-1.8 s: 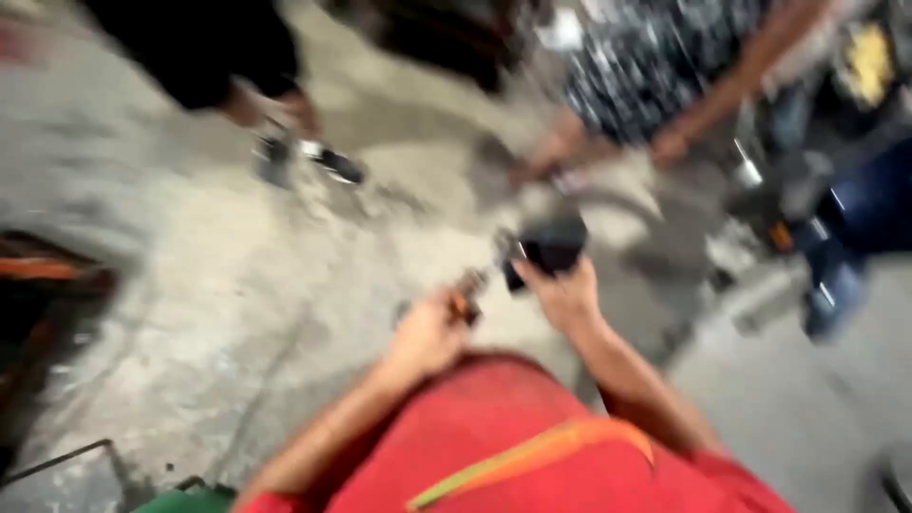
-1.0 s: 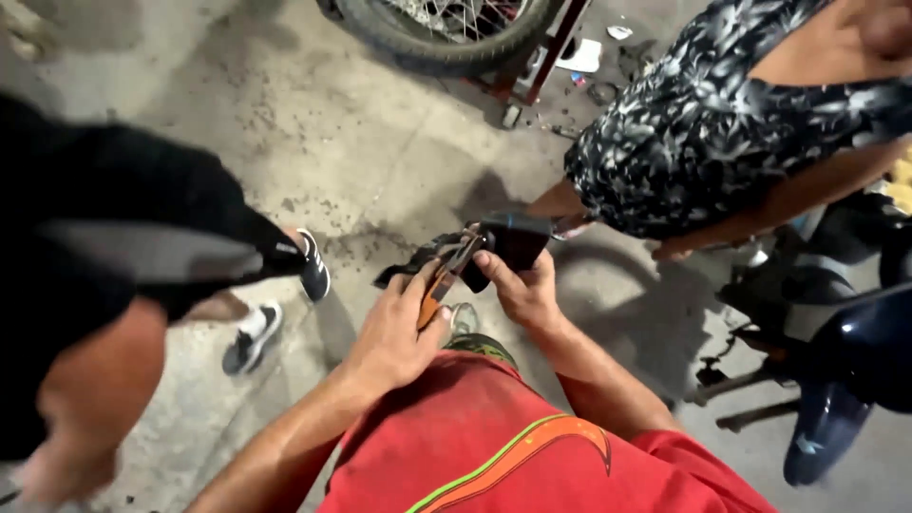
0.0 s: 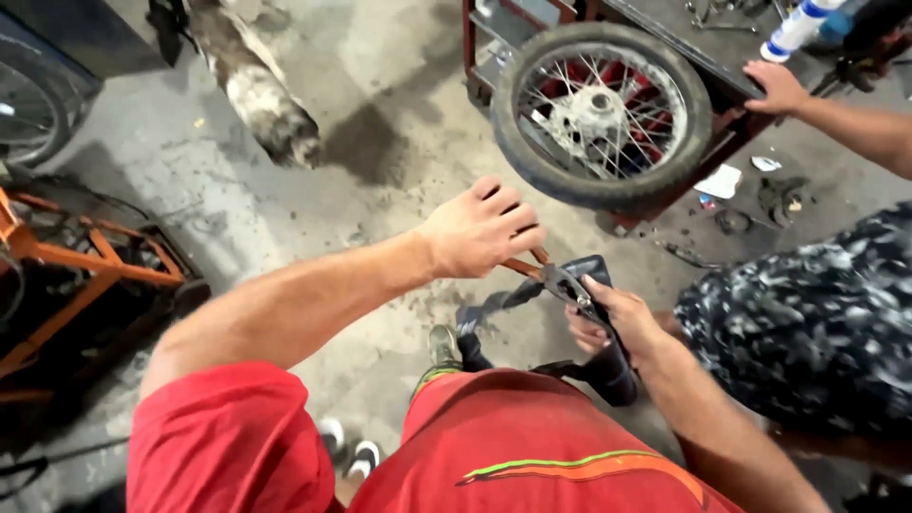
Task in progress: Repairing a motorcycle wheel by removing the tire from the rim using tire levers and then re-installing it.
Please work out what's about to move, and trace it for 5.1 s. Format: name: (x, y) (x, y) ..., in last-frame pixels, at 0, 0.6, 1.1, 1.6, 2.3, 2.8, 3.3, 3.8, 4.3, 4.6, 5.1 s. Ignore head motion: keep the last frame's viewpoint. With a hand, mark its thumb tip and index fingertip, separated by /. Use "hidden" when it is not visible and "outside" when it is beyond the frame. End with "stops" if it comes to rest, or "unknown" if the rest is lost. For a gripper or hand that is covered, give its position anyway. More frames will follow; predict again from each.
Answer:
orange-handled pliers: (550, 276) (454, 124) (508, 3) outside outside stops
black rubber inner tube: (596, 335) (507, 205) (522, 156) (527, 147) (511, 97) (492, 35) outside outside (630, 105) (627, 108) (634, 99)
left hand: (526, 237)/(532, 234) (470, 94)/(471, 74) outside outside/(568, 6) (488, 80)/(522, 108) outside outside outside (617, 46)/(630, 15) (605, 38)/(609, 23) (644, 13)/(646, 15)
right hand: (588, 276)/(573, 314) (488, 173)/(487, 201) (501, 127)/(497, 140) (526, 135)/(519, 153) (478, 92)/(491, 104) (485, 186)/(483, 187) (678, 23)/(680, 0) (805, 7)/outside (708, 144)/(715, 155) (703, 149)/(706, 172) (692, 172)/(699, 183)

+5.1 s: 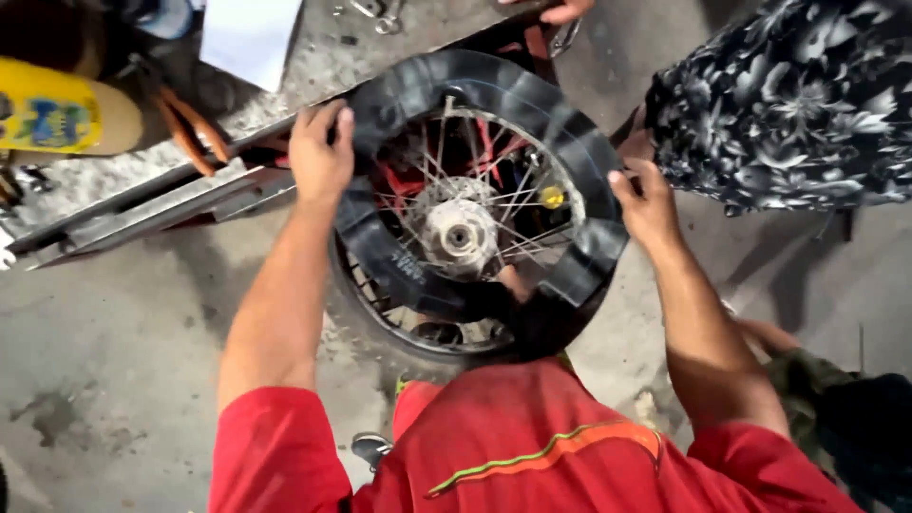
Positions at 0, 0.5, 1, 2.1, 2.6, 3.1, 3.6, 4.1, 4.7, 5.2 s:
black rubber inner tube: (477, 192) (473, 201) (465, 212) (464, 199) (463, 232) (474, 228) (200, 263) (472, 227) (479, 245) (478, 242)
spoked motorcycle wheel with tire: (463, 228) (463, 228) (463, 228) (463, 228) (463, 228) (463, 228) (463, 228) (464, 231) (474, 241) (473, 244)
left hand: (346, 113)/(343, 102) (346, 36)/(334, 35) (351, 13)/(344, 14) (407, 278)/(382, 265) (351, 301)/(354, 282) (417, 345)/(431, 328) (295, 391)/(304, 368) (462, 348)/(470, 341) (474, 366)/(477, 353) (497, 396)/(485, 364)
right hand: (615, 174)/(623, 161) (625, 177)/(628, 175) (615, 175)/(624, 171) (530, 324)/(515, 303) (535, 354)/(530, 342) (514, 363)/(507, 358) (361, 369)/(357, 362) (487, 375)/(478, 357) (487, 382)/(490, 378) (499, 385)/(489, 339)

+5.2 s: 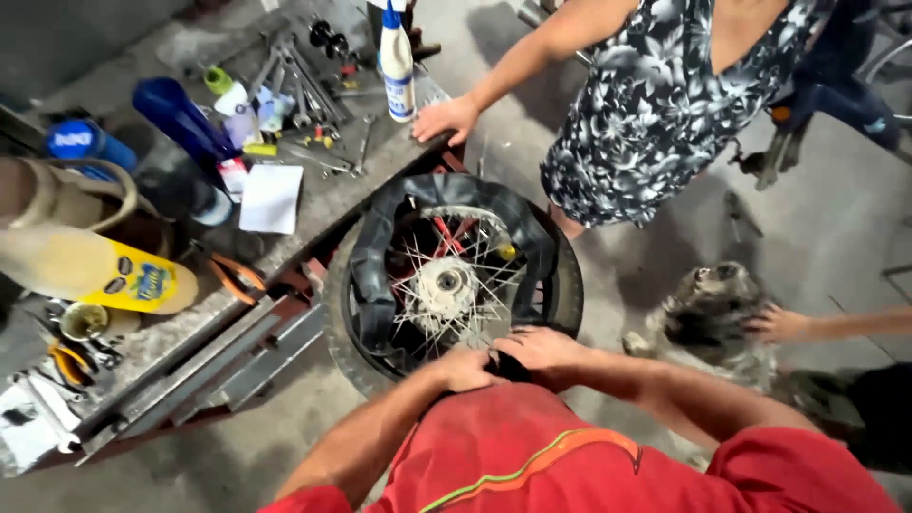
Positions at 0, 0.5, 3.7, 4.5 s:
black rubber inner tube: (450, 268) (446, 275) (462, 289) (397, 282)
spoked motorcycle wheel with tire: (450, 284) (452, 289) (463, 304) (449, 291)
left hand: (515, 380)/(499, 374) (518, 389)/(492, 381) (473, 405)/(462, 402) (482, 405)/(499, 377)
right hand: (516, 382)/(490, 343) (506, 375)/(512, 367) (476, 393)/(468, 384) (556, 375)/(520, 353)

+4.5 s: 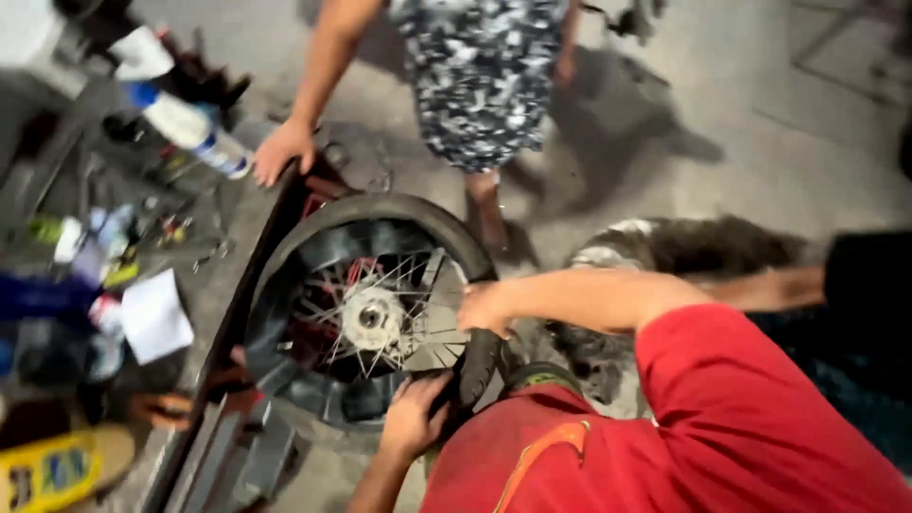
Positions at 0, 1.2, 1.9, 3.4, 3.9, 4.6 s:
black rubber inner tube: (321, 335) (376, 248) (314, 317) (325, 308) (317, 295) (314, 306)
spoked motorcycle wheel with tire: (373, 316) (392, 293) (376, 315) (394, 304) stops
left hand: (447, 405)/(452, 372) (418, 363)/(423, 357) (424, 387)/(430, 383) (392, 407)/(397, 380) (423, 391)/(433, 378) (433, 389)/(448, 382)
right hand: (512, 336)/(473, 332) (434, 393)/(431, 385) (444, 387)/(445, 383) (524, 365)/(476, 330) (498, 415)/(459, 375) (459, 388)/(457, 376)

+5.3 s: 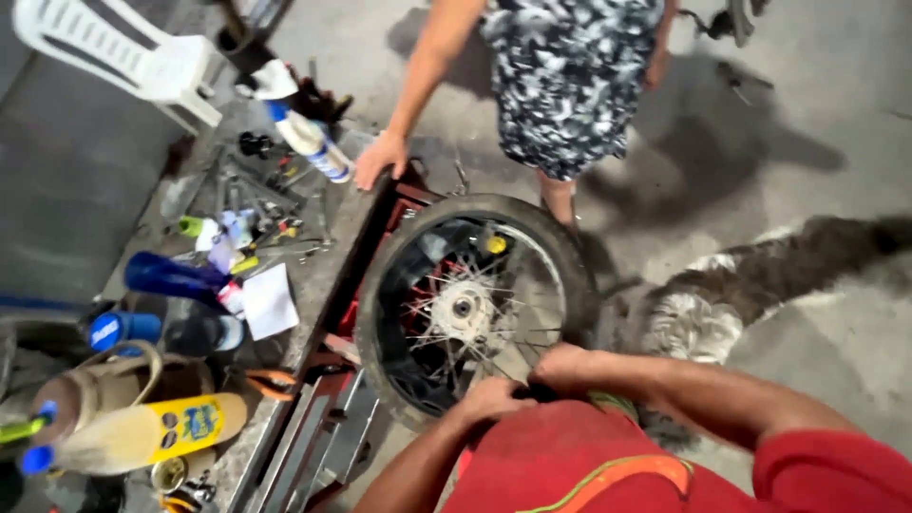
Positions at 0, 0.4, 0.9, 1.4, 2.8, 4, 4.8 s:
black rubber inner tube: (406, 306) (405, 335) (468, 304) (392, 324) (401, 268) (464, 235) (457, 233)
spoked motorcycle wheel with tire: (470, 309) (465, 304) (475, 299) (468, 295) (459, 284) (453, 304) (463, 299)
left hand: (542, 403)/(528, 398) (506, 399)/(489, 397) (483, 341)/(482, 324) (360, 347)/(350, 342) (391, 374)/(382, 387) (525, 253)/(513, 267) (531, 267)/(530, 269)
right hand: (543, 399)/(543, 390) (539, 409)/(529, 387) (557, 405)/(532, 388) (524, 405)/(531, 395) (602, 291)/(560, 282) (586, 276)/(548, 277) (561, 254)/(546, 257)

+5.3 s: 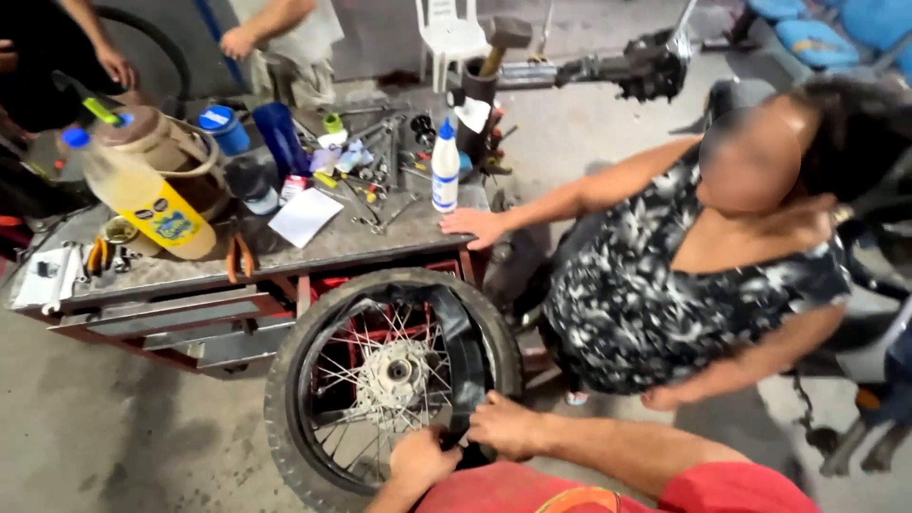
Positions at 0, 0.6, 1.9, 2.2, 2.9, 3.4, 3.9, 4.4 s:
spoked motorcycle wheel with tire: (395, 382) (397, 384) (408, 378) (418, 374) (425, 371) (415, 372) (407, 368) (398, 360)
left hand: (458, 451)/(448, 443) (445, 467)/(433, 473) (440, 465)/(446, 457) (468, 450)/(462, 449) (490, 458)/(479, 468) (459, 475)/(453, 470) (476, 460)/(465, 464) (454, 430)/(449, 433)
right hand: (493, 445)/(474, 442) (469, 458)/(466, 456) (469, 452)/(468, 423) (468, 413)/(486, 427) (465, 419)/(470, 405) (471, 464)/(452, 437) (491, 465)/(480, 438) (488, 459)/(483, 428)

